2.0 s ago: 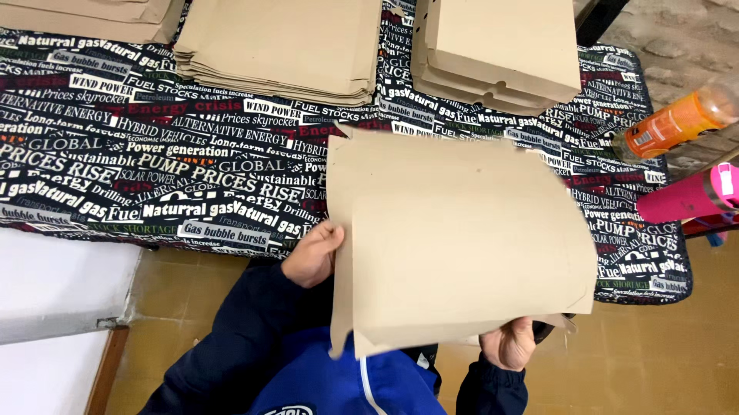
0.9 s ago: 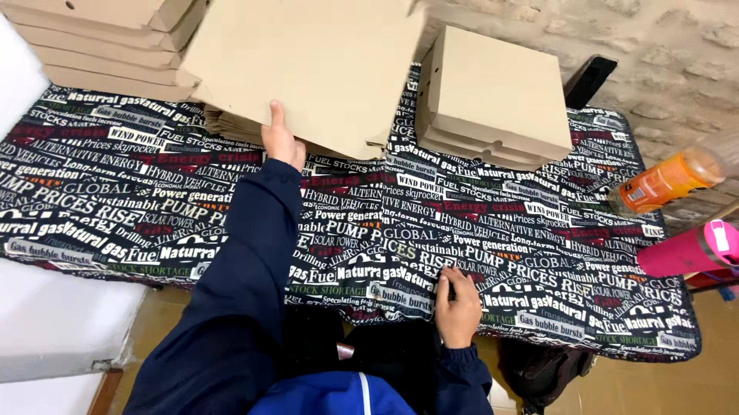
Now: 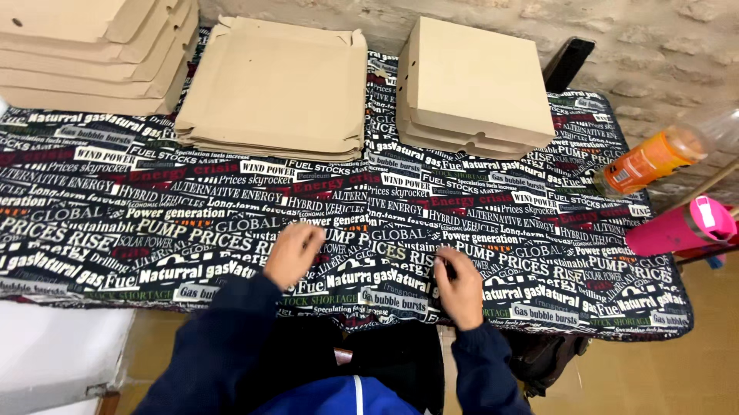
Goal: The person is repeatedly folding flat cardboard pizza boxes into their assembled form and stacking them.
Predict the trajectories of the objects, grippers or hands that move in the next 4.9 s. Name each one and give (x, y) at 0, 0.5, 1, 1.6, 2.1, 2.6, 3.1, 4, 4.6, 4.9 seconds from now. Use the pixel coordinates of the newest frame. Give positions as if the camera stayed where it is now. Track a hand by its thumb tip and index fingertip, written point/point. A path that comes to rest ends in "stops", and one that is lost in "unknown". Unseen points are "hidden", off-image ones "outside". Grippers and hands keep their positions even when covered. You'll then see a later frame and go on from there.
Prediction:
brown cardboard pizza box: (480, 78) (474, 76) (470, 85) (361, 199) (411, 200) (269, 220) (369, 253) (358, 230) (357, 235) (362, 243)
left hand: (325, 233)/(322, 237) (306, 265)/(305, 266) (301, 265)/(302, 270) (282, 253)/(291, 234) (267, 278)/(237, 236) (148, 289)/(120, 237) (288, 258)/(284, 236) (292, 304)/(275, 288) (297, 311)/(280, 288) (284, 313)/(285, 283)
right hand: (438, 260)/(435, 253) (453, 145)/(474, 107) (461, 138)/(465, 112) (376, 276)/(381, 244) (523, 256)/(556, 240) (424, 314)/(390, 316) (471, 328)/(468, 299) (436, 292)/(454, 280) (432, 304)/(440, 285) (437, 317)/(465, 297)

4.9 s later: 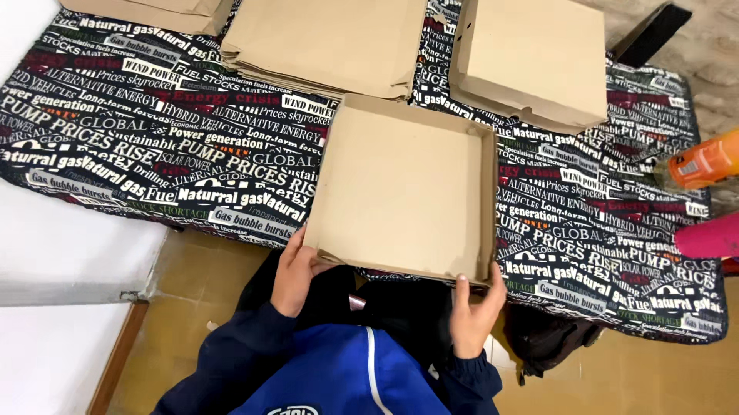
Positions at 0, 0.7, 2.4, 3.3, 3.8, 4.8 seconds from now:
brown cardboard pizza box: (404, 190) (455, 229) (435, 204) (450, 215) (424, 241) (451, 211)
left hand: (314, 249)/(317, 222) (370, 268)/(384, 266) (364, 239)/(340, 200) (329, 196)/(333, 177) (315, 228)/(345, 207) (340, 205)/(331, 168)
right hand: (464, 279)/(495, 265) (459, 301)/(467, 308) (530, 311)/(498, 255) (491, 284)/(500, 287) (506, 267)/(512, 262) (485, 273)/(491, 274)

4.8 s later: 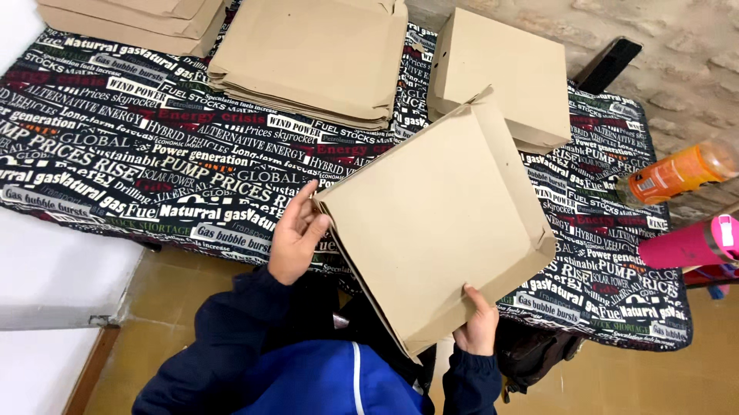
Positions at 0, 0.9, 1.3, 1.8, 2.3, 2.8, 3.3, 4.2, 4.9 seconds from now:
brown cardboard pizza box: (433, 225) (416, 255) (412, 259) (387, 261) (392, 197) (406, 252) (404, 255) (307, 19) (312, 39)
left hand: (326, 219)/(316, 184) (291, 250)/(301, 245) (326, 225)/(329, 234) (296, 223)/(301, 224) (296, 207)/(300, 212) (234, 186)/(302, 189) (312, 214)/(324, 228) (280, 84)/(278, 84) (313, 100)/(322, 109)
right hand: (467, 285)/(472, 286) (507, 290)/(497, 274) (516, 274)/(495, 270) (512, 282)/(485, 262) (498, 270)/(472, 252) (515, 259)/(489, 238) (514, 257)/(486, 245) (459, 241)/(458, 237) (463, 237)/(462, 236)

